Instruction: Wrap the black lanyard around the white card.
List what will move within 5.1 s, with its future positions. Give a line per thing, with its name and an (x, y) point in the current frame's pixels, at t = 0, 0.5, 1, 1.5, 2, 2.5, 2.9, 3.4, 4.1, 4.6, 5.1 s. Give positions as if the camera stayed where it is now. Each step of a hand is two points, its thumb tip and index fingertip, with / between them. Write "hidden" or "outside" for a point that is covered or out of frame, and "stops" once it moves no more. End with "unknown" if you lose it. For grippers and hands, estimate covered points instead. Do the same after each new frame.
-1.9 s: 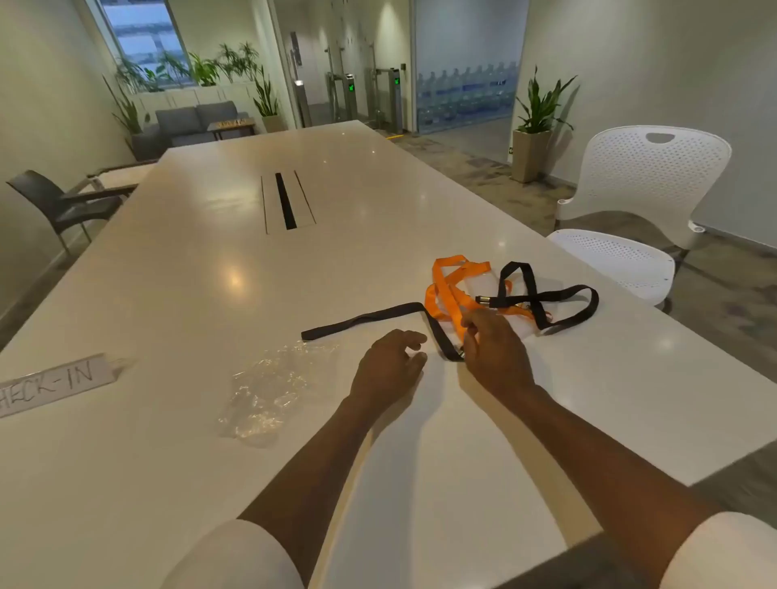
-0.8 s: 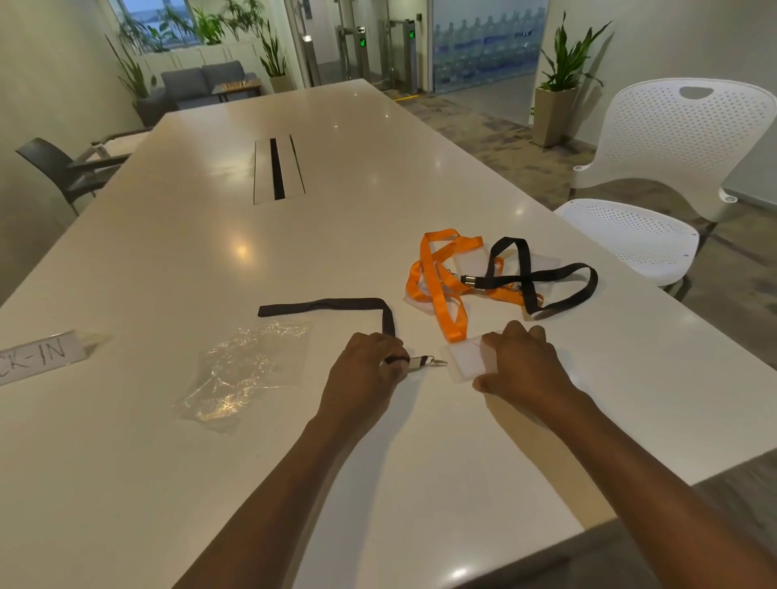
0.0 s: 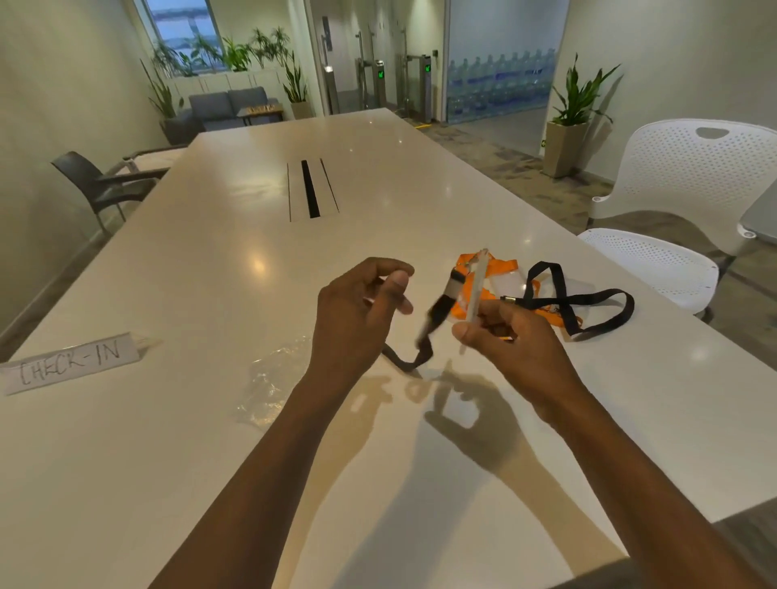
black lanyard: (424, 346) (357, 297) (372, 373) (407, 347) (448, 381) (377, 335) (504, 370) (467, 321) (452, 294) (390, 312) (390, 292)
white card in holder: (475, 298) (387, 235) (386, 286) (360, 263) (345, 245) (351, 255) (380, 264) (409, 306) (441, 298) (400, 248) (386, 236)
left hand: (396, 271)/(408, 275) (339, 280)/(354, 299) (377, 322)/(371, 299) (340, 245)/(349, 265) (335, 253)/(341, 258) (344, 257)/(335, 252) (373, 262)/(361, 264) (404, 301)/(399, 294) (421, 296)/(412, 260) (384, 250)/(380, 244) (369, 234)/(366, 226)
right hand: (454, 318)/(459, 303) (378, 264)/(356, 245) (366, 307)/(385, 286) (390, 281)/(378, 287) (404, 277)/(387, 294) (364, 318)/(363, 343) (377, 321)/(404, 320) (400, 277)/(410, 257) (405, 251)/(410, 258) (409, 286)/(395, 299) (391, 286)/(380, 294)

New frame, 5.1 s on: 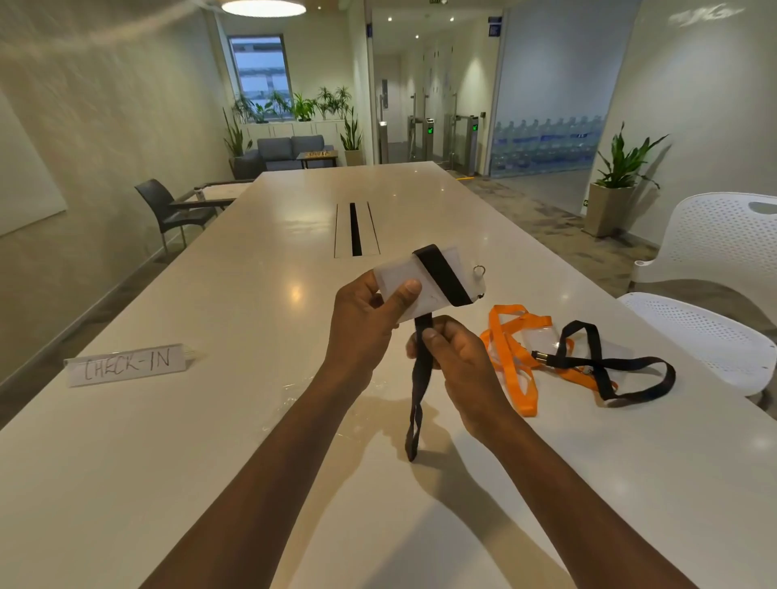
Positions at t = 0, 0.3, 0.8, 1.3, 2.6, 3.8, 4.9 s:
black lanyard: (424, 334) (413, 335) (408, 349) (386, 362) (426, 348) (395, 328) (401, 366)
white card in holder: (426, 283) (404, 295) (410, 314) (373, 315) (432, 365) (391, 317) (396, 370)
left hand: (412, 279)/(409, 272) (382, 273)/(384, 287) (377, 293)/(388, 300) (344, 299)/(353, 315) (399, 344)/(407, 358) (361, 305)/(373, 312) (371, 358)/(385, 362)
right hand: (425, 328)/(414, 335) (413, 349)/(402, 359) (404, 364)/(399, 375) (395, 385)/(388, 409) (403, 279)/(413, 281) (399, 384)/(395, 391) (418, 364)/(408, 393)

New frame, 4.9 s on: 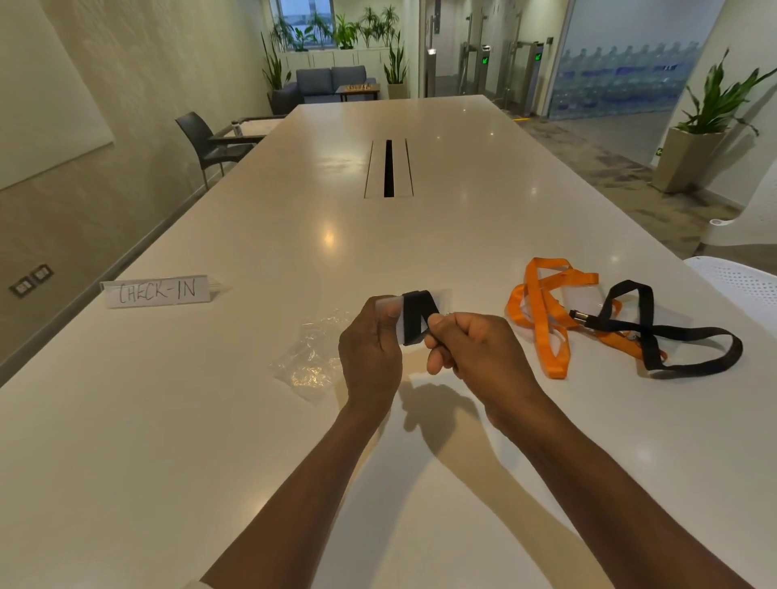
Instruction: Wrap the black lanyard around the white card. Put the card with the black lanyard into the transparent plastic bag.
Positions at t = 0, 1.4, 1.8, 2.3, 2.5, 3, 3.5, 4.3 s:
black lanyard: (418, 313) (437, 338) (441, 358) (454, 396) (456, 398) (452, 399) stops
white card in holder: (413, 317) (424, 359) (442, 371) (455, 406) (460, 407) (453, 408) (449, 407) (448, 403)
left hand: (386, 302)/(402, 308) (412, 366)/(418, 345) (409, 369)/(407, 349) (430, 395)/(428, 381) (435, 398)/(431, 385) (435, 396)/(426, 383) (431, 387)/(422, 376) (390, 380)/(389, 375)
right hand: (436, 312)/(422, 342) (433, 332)/(429, 336) (463, 358)/(459, 346) (470, 394)/(480, 383) (475, 399)/(484, 390) (468, 401)/(479, 385) (463, 393)/(479, 379) (477, 343)/(487, 352)

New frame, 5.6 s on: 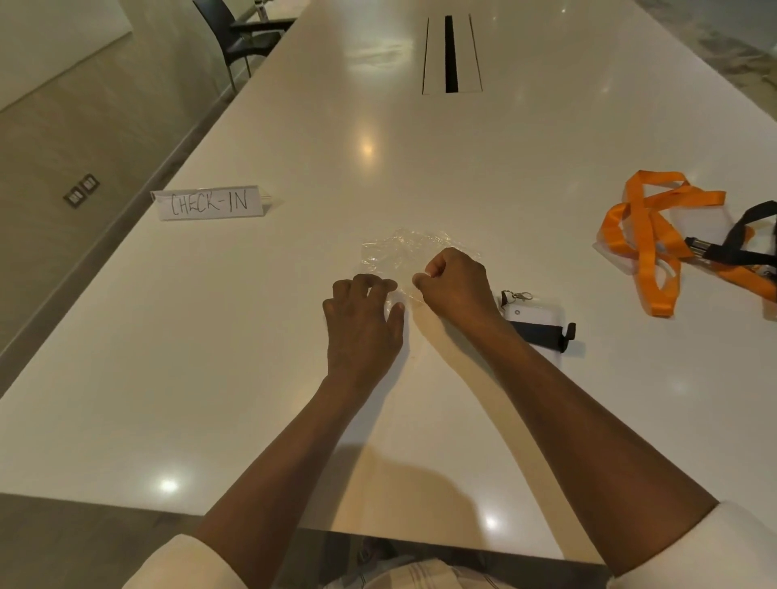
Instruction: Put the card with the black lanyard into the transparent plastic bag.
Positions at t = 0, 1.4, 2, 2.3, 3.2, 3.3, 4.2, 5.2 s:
black lanyard: (540, 335) (540, 335) (540, 335) (540, 335) (540, 335) (540, 335) (538, 339) (548, 318)
transparent plastic bag: (403, 282) (383, 302) (393, 312) (399, 315) (452, 336) (457, 349) (511, 381) (480, 339)
left hand: (393, 306)/(388, 289) (377, 281)/(374, 295) (366, 301)/(362, 309) (382, 296)/(371, 302) (471, 368)/(443, 298) (479, 376)/(451, 313) (536, 415)/(507, 343) (498, 362)/(462, 306)
right hand: (419, 275)/(428, 276) (392, 277)/(395, 280) (419, 292)/(417, 297) (426, 290)/(424, 296) (508, 282)/(493, 291) (562, 283)/(547, 274) (540, 343)/(537, 305) (547, 317)/(559, 287)

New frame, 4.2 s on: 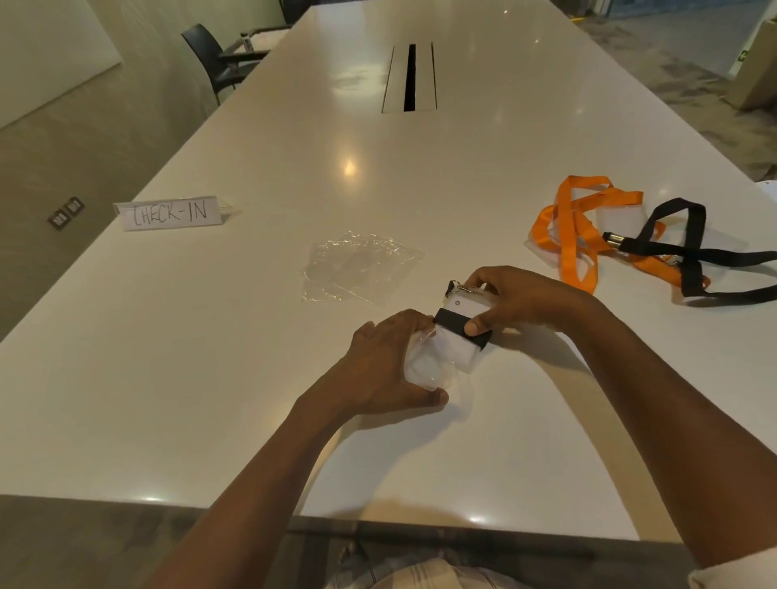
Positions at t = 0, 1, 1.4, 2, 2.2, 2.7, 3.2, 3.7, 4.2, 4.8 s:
black lanyard: (459, 325) (457, 301) (440, 308) (435, 310) (433, 313) (434, 325) (433, 336) (450, 312) (416, 302) (439, 344)
white card in holder: (461, 329) (453, 304) (439, 309) (437, 311) (441, 312) (450, 320) (452, 334) (449, 346) (415, 307) (438, 350)
transparent plastic bag: (427, 362) (405, 326) (404, 325) (412, 323) (415, 323) (429, 338) (433, 344) (442, 349) (415, 309) (438, 344)
left hand: (449, 392)/(431, 330) (424, 348)/(391, 298) (423, 343)/(388, 292) (438, 346)/(400, 293) (441, 340)/(402, 297) (455, 361)/(427, 304) (458, 363)/(428, 315) (465, 364)/(449, 283) (441, 333)/(421, 246) (441, 318)/(442, 323)
right hand: (465, 331)/(466, 297) (462, 303)/(477, 277) (449, 308)/(459, 280) (440, 310)/(457, 283) (438, 314)/(458, 289) (428, 331)/(448, 303) (456, 318)/(458, 318) (444, 316)/(447, 329) (459, 327)/(443, 304) (436, 329)/(434, 306)

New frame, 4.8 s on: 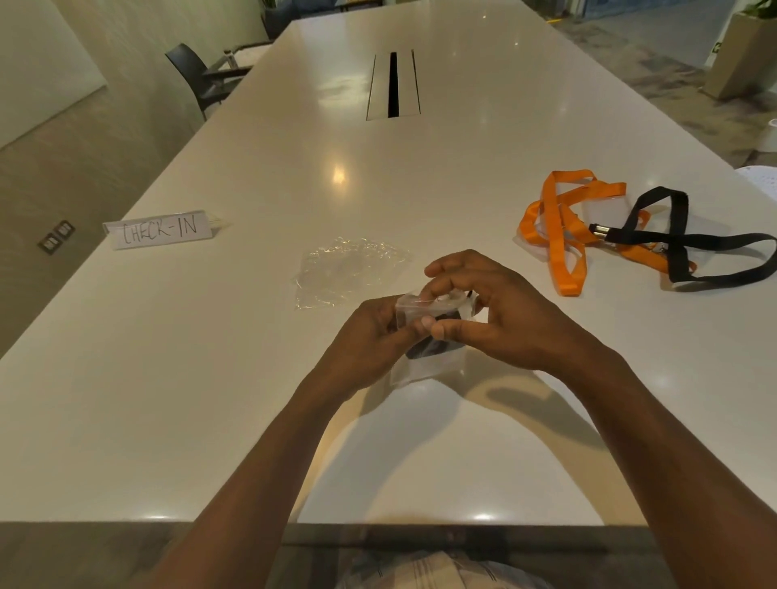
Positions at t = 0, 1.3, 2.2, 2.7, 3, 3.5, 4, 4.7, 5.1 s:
black lanyard: (431, 340) (408, 345) (405, 356) (395, 350) (399, 341) (394, 344) (388, 350) (328, 362) (269, 378)
white card in holder: (431, 346) (403, 353) (402, 368) (396, 366) (400, 353) (396, 354) (389, 359) (331, 377) (269, 393)
transparent plastic bag: (431, 341) (403, 345) (402, 362) (394, 360) (401, 348) (396, 349) (390, 354) (333, 372) (273, 385)
left hand: (433, 315)/(435, 321) (403, 309)/(410, 282) (387, 299)/(397, 307) (371, 293)/(386, 296) (364, 297)/(380, 296) (365, 293)/(379, 298) (372, 292)/(378, 306) (314, 311)/(324, 315) (267, 328)/(268, 332)
right hand: (428, 326)/(425, 303) (420, 324)/(420, 319) (415, 334)/(443, 328) (433, 297)/(431, 294) (439, 287)/(443, 268) (425, 280)/(443, 259) (407, 294)/(421, 273) (354, 328)/(365, 316) (301, 347)/(309, 332)

